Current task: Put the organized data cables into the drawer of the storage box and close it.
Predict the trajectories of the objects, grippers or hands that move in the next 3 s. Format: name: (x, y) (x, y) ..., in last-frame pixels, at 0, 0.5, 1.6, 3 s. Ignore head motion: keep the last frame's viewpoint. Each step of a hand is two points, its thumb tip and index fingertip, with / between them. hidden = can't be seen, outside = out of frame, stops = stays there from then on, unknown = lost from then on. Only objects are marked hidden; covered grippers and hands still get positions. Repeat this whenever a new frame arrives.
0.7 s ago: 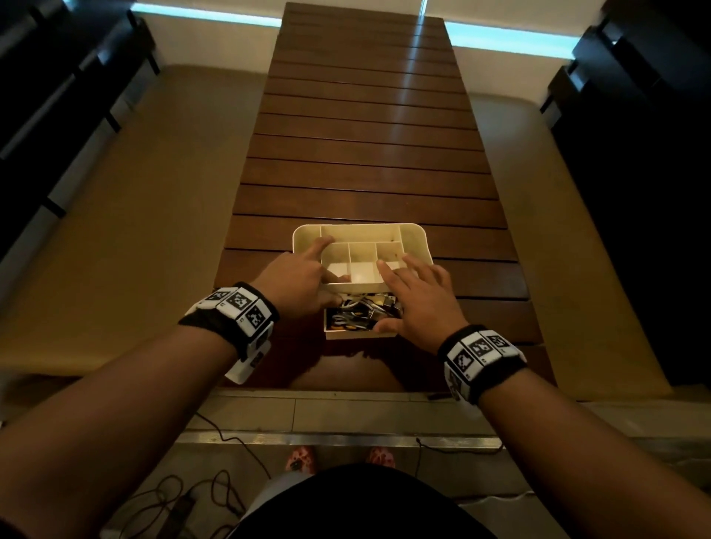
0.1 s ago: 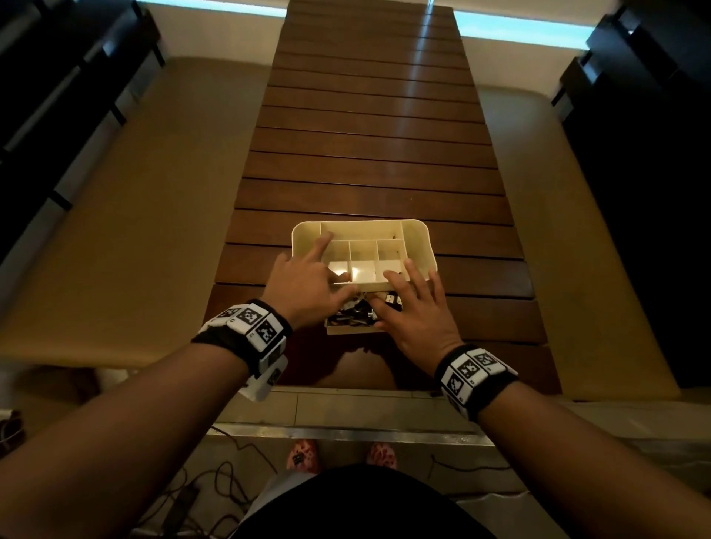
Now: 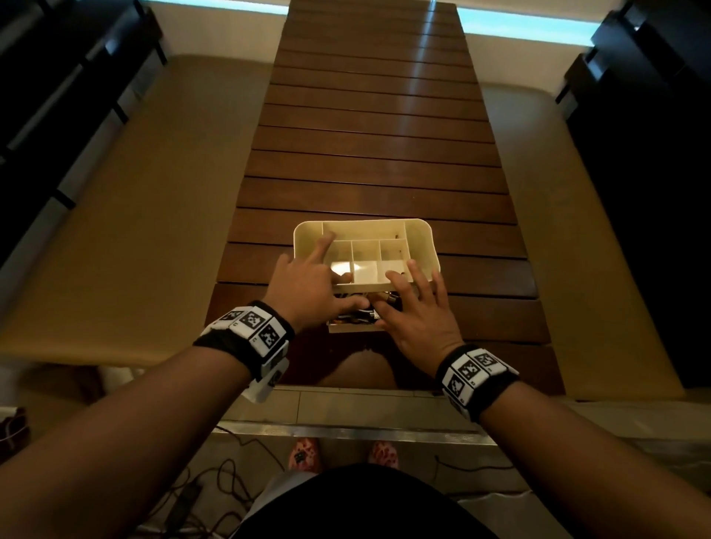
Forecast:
bundled black and white data cables: (363, 310) (365, 307) (365, 296) hidden
left hand: (365, 299)/(341, 284) (357, 304)/(337, 288) (352, 292)/(340, 260) (346, 289)/(337, 217)
right hand: (381, 327)/(374, 295) (382, 323)/(382, 260) (385, 283)/(379, 250) (381, 293)/(375, 235)

